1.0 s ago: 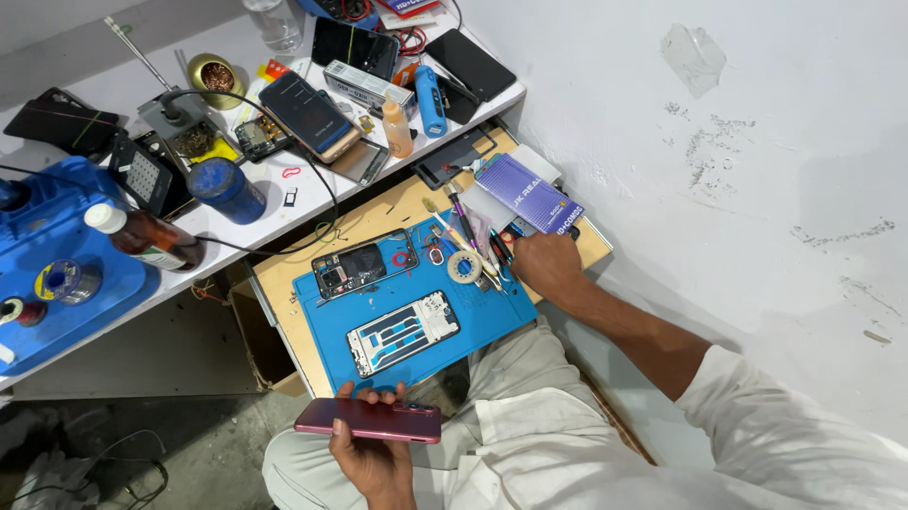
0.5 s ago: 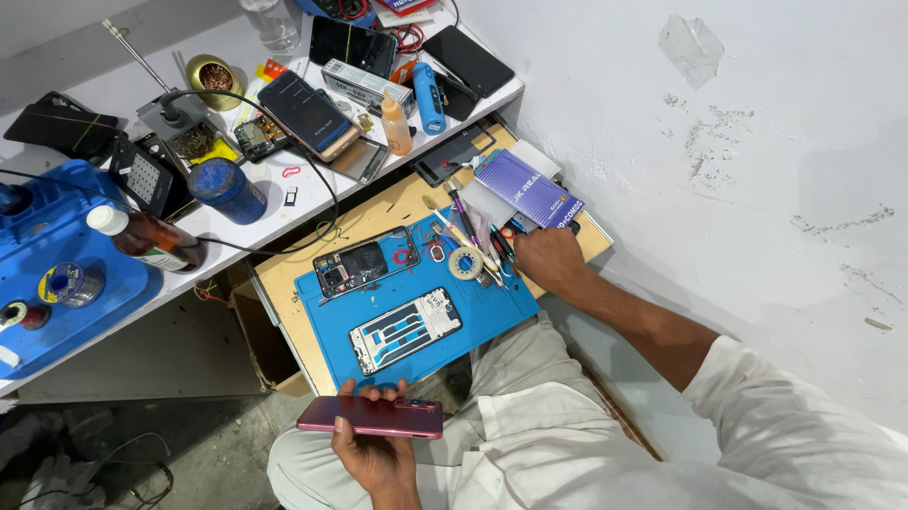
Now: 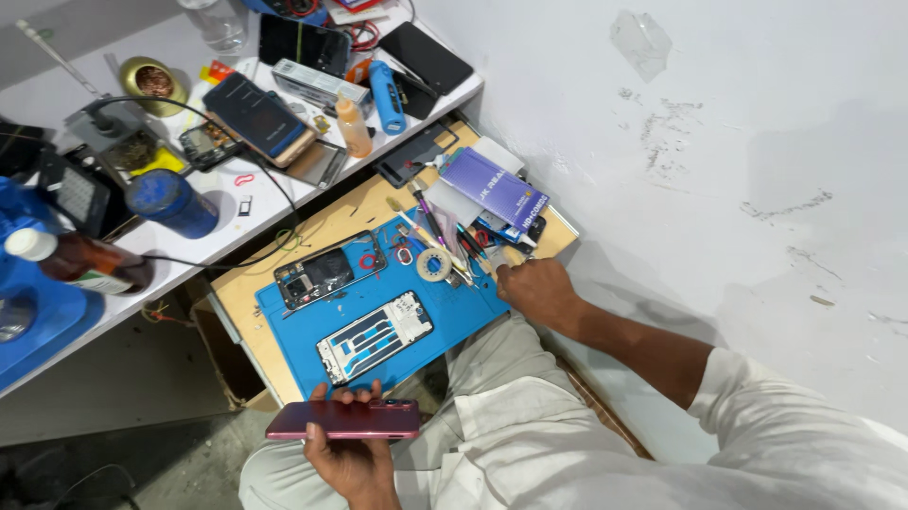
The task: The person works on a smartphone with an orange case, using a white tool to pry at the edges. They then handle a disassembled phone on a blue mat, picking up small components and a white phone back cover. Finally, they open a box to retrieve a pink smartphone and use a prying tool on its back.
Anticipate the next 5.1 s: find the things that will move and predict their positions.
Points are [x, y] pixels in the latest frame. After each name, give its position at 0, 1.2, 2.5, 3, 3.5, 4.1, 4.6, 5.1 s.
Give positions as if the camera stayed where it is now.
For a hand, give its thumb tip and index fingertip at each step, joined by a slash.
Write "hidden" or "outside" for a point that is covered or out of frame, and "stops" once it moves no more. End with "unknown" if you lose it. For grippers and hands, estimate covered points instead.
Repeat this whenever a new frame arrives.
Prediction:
pink smartphone: [343, 421] [348, 416] [317, 363] [285, 372] [283, 391] [288, 377] [274, 381] [269, 390]
metal prying tool with blue-black handle: hidden hidden [478, 290] [478, 278] [467, 265] [434, 347] [401, 342] [382, 343]
left hand: [313, 422]/[325, 387] [315, 422]/[330, 381] [287, 384]/[283, 342] [245, 375]/[257, 364] [219, 408]/[253, 312] [274, 402]/[236, 319] [277, 402]/[224, 326] [284, 408]/[217, 340]
right hand: [504, 285]/[514, 283] [502, 280]/[518, 279] [429, 313]/[433, 304] [428, 309]/[426, 303] [434, 296]/[431, 295] [390, 381]/[370, 362] [354, 398]/[341, 386] [347, 405]/[342, 389]

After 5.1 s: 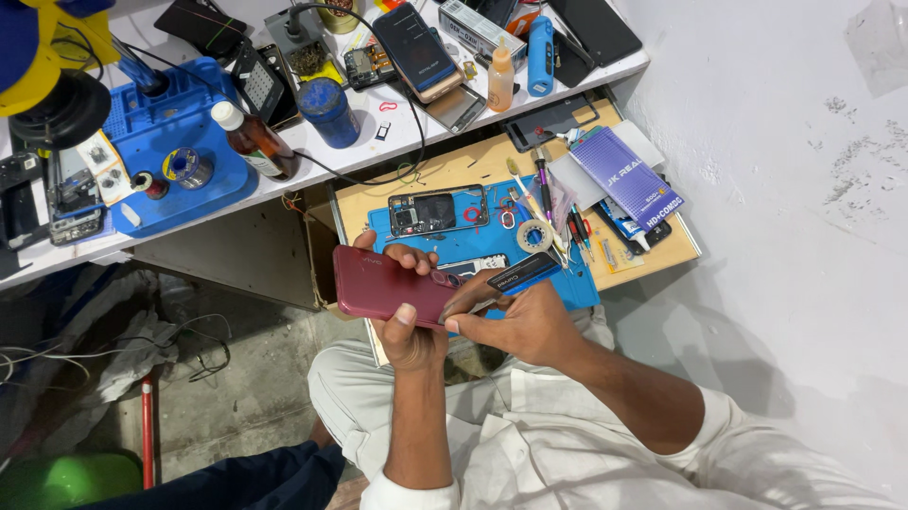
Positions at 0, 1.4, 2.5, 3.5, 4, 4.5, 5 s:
pink smartphone: [399, 289] [391, 331] [358, 329] [358, 319] [374, 306] [360, 312] [355, 322]
metal prying tool with blue-black handle: [501, 285] [505, 389] [466, 388] [466, 385] [453, 391] [466, 380] [464, 382]
left hand: [410, 306]/[368, 235] [352, 407]/[356, 308] [276, 361]/[317, 319] [271, 362]/[319, 308] [283, 345]/[331, 298] [274, 347]/[319, 299] [272, 357]/[314, 313]
right hand: [455, 327]/[454, 312] [439, 359]/[446, 351] [419, 361]/[400, 344] [418, 354]/[406, 340] [411, 348]/[401, 328] [422, 355]/[402, 330] [428, 349]/[408, 332]

